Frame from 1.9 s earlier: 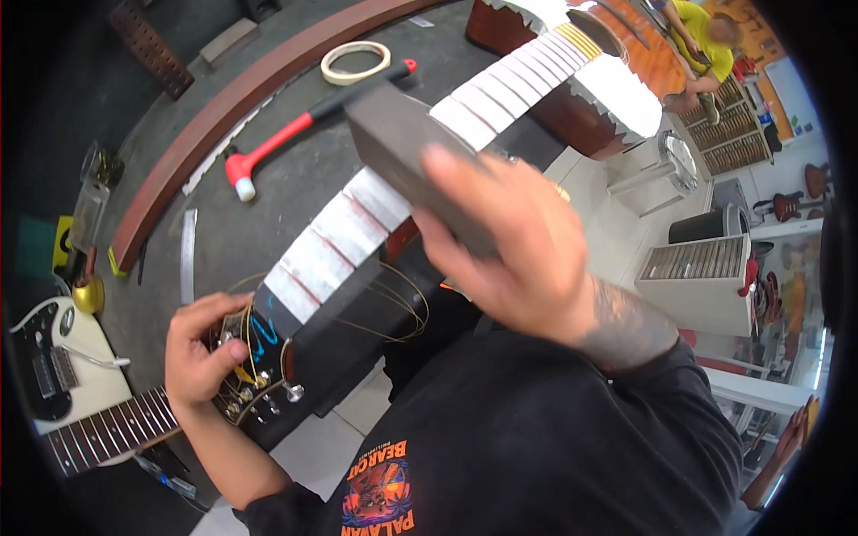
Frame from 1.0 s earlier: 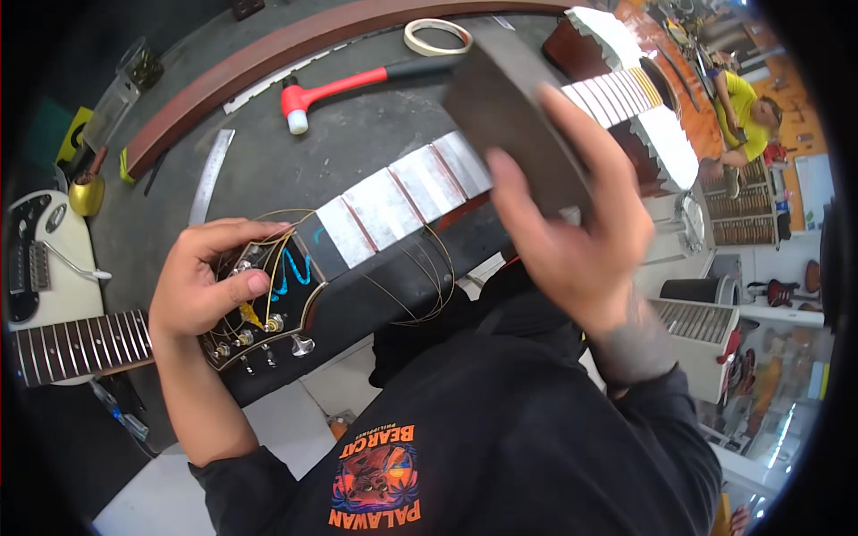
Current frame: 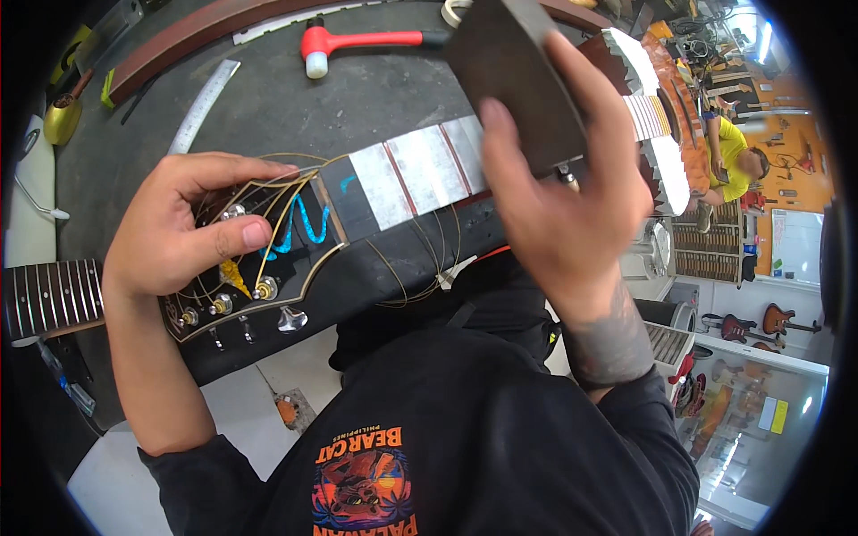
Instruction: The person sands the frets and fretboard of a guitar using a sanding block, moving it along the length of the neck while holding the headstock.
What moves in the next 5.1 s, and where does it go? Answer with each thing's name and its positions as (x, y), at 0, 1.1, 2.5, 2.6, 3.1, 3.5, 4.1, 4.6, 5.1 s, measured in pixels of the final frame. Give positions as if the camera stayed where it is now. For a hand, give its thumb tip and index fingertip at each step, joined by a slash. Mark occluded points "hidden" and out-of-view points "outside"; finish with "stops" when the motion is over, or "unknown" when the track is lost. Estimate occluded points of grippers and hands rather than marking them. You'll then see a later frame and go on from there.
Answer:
dark rectangular sanding block: (520, 83) (575, 205) (541, 94) (535, 85) (545, 94) (566, 164) (626, 223) (544, 113) (573, 169)
left hand: (266, 236)/(285, 174) (286, 227)/(303, 173) (276, 223)/(292, 170) (273, 221)/(289, 167) (274, 227)/(290, 169) (272, 220)/(278, 161) (272, 229)/(286, 171) (264, 222)/(269, 160) (262, 215)/(265, 155)
right hand: (498, 121)/(562, 49) (558, 222)/(608, 199) (512, 123)/(589, 60) (508, 109)/(578, 41) (523, 113)/(589, 49) (528, 161)/(619, 110) (585, 245)/(698, 234) (521, 139)/(600, 84) (542, 182)/(633, 147)

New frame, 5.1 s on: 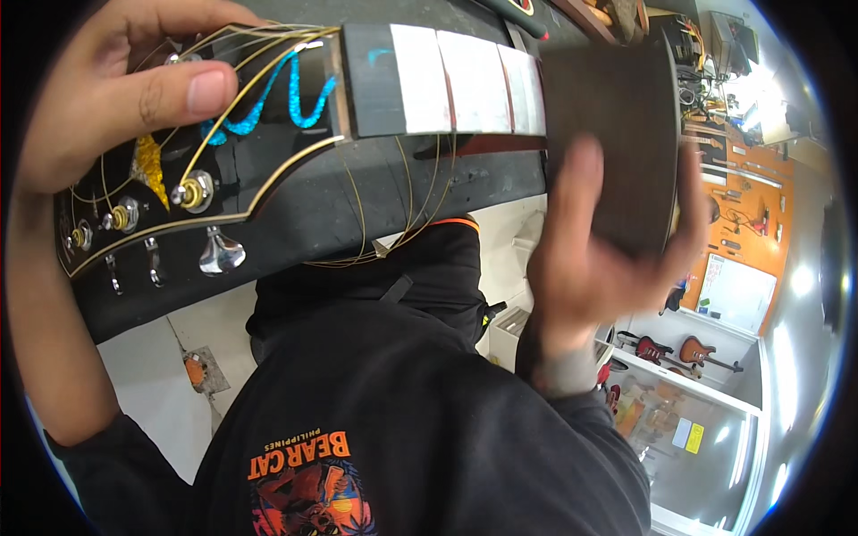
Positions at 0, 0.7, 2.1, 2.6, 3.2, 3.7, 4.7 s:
dark rectangular sanding block: (614, 145) (609, 130) (619, 199) (612, 139) (573, 1) (639, 203) (606, 147)
left hand: (197, 100)/(224, 40) (164, 93)/(203, 39) (211, 112)/(251, 54) (195, 116)/(246, 55) (186, 123)/(231, 53) (177, 127)/(220, 49) (181, 122)/(226, 48)
right hand: (574, 148)/(681, 145) (553, 117)/(664, 90) (566, 199)/(680, 182) (550, 140)/(667, 120) (528, 77)/(618, 26) (581, 223)/(683, 229) (553, 188)/(661, 167)

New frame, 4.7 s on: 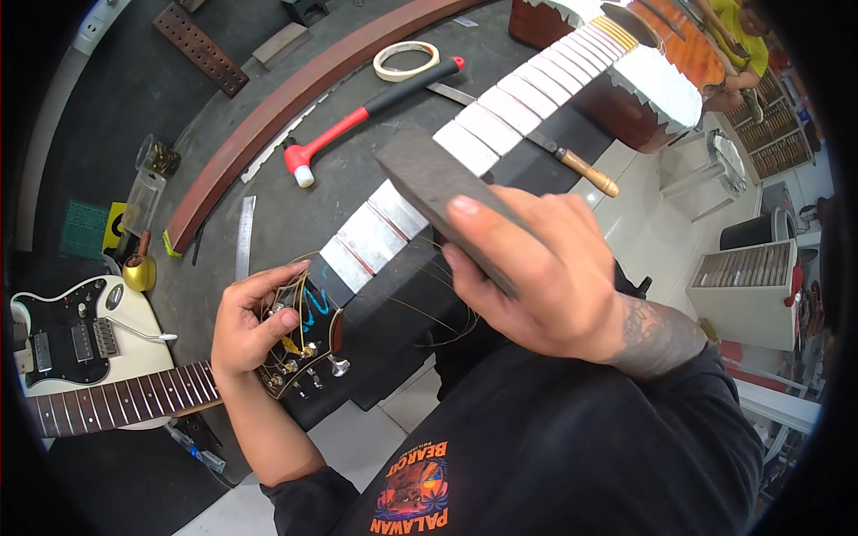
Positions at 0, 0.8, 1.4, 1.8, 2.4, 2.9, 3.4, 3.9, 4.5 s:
dark rectangular sanding block: (449, 201) (406, 163) (440, 214) (358, 171) (385, 183) (408, 216) (418, 263) (378, 211) (438, 261)
left hand: (298, 318)/(298, 265) (295, 319)/(296, 268) (301, 311)/(306, 263) (310, 314)/(318, 264) (307, 310)/(317, 262) (311, 310)/(318, 261) (316, 315)/(315, 262) (307, 310)/(312, 262) (309, 303)/(311, 256)
right hand: (473, 235)/(460, 193) (447, 224)/(412, 160) (455, 250)/(445, 197) (385, 198)/(340, 141) (403, 214)/(382, 142) (426, 235)/(383, 188) (442, 263)/(378, 258) (429, 236)/(351, 214) (443, 260)/(405, 231)

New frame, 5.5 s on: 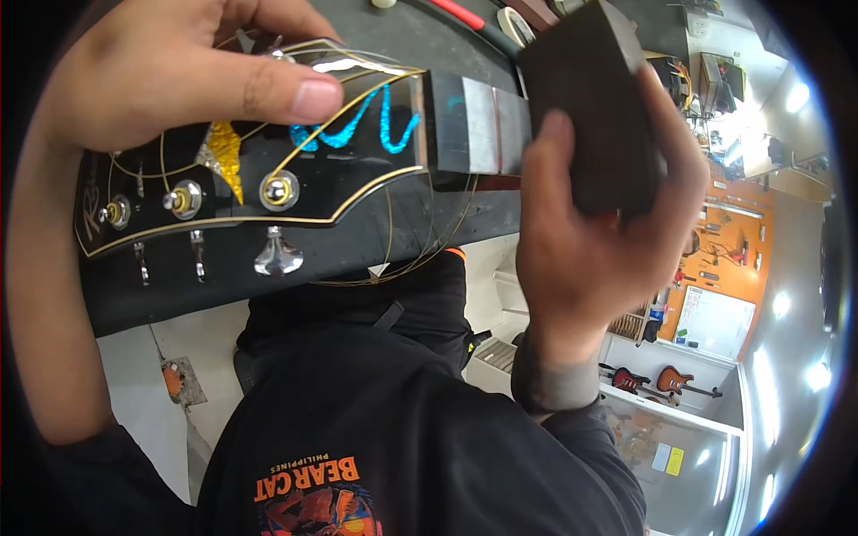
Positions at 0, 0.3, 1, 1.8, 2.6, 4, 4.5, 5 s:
dark rectangular sanding block: (593, 110) (600, 177) (596, 190) (591, 162) (598, 115) (584, 80) (587, 93) (553, 295)
left hand: (295, 108)/(313, 52) (319, 110)/(333, 58) (309, 117)/(322, 67) unknown
right hand: (551, 146)/(658, 107) (551, 168)/(661, 139) (560, 182)/(670, 177) (555, 176)/(662, 160) (566, 139)/(659, 115) (542, 100)/(640, 66) (550, 123)/(647, 92) (518, 318)/(604, 312)

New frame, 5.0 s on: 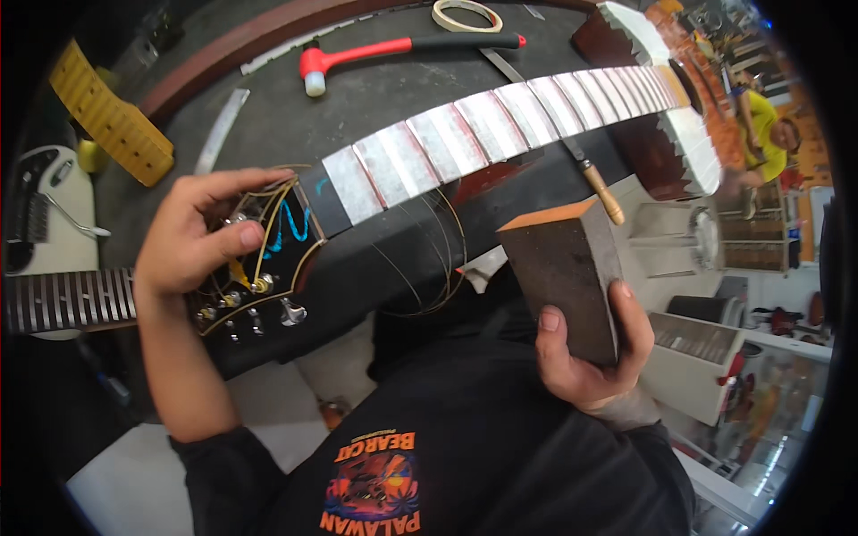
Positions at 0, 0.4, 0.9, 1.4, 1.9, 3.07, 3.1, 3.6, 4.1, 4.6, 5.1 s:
dark rectangular sanding block: (566, 277) (559, 263) (523, 147) (493, 112) (504, 156) (471, 75) (464, 81) (494, 94) (535, 262) (460, 234) (462, 226)
left hand: (257, 239)/(281, 179) (255, 241)/(278, 178) (266, 232)/(290, 177) (282, 232)/(307, 178) (271, 232)/(294, 183) (284, 228)/(302, 180) (280, 230)/(299, 183) (283, 229)/(305, 179) (271, 232)/(295, 178) (288, 220)/(309, 176) (297, 215)/(318, 168)
right hand: (547, 309)/(621, 285) (571, 329)/(610, 229) (556, 186)/(573, 107) (510, 154)/(559, 70) (505, 205)/(568, 98) (483, 140)/(527, 46) (475, 134)/(516, 46) (492, 159)/(550, 74) (524, 330)/(593, 220) (470, 286)/(526, 191) (456, 241)/(488, 133)

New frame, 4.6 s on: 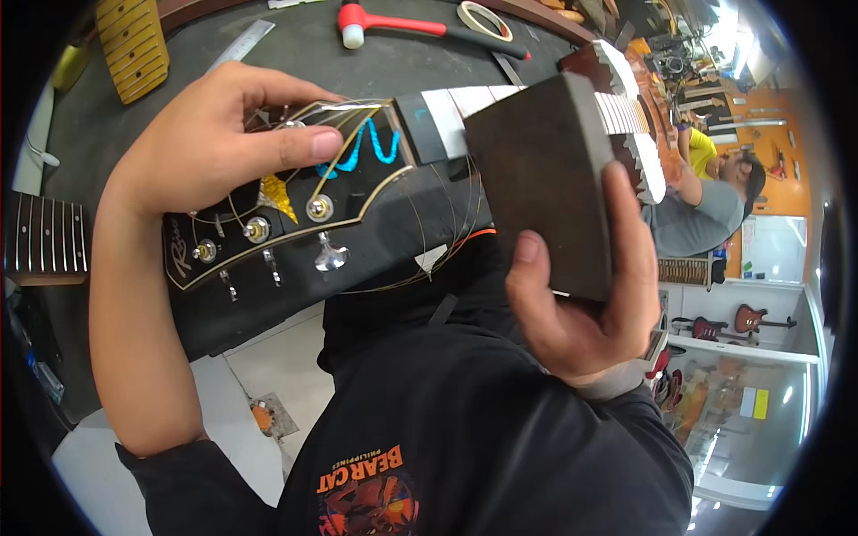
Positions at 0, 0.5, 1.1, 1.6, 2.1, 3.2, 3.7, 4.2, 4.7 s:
dark rectangular sanding block: (543, 181) (542, 175) (489, 54) (541, 175) (538, 154) (546, 190) (535, 132) (530, 112) (552, 200)
left hand: (332, 150)/(340, 118) (348, 144)/(353, 112) (336, 133)/(340, 107) (349, 140)/(352, 108) (348, 156)/(352, 113) (333, 159)/(329, 104) unknown
right hand: (531, 231)/(616, 153) (523, 191)/(591, 110) (495, 103)/(529, 15) (532, 192)/(583, 109) (530, 185)/(586, 101) (529, 221)/(580, 118) (530, 167)/(577, 70) (530, 149)/(583, 62) (531, 216)/(603, 151)

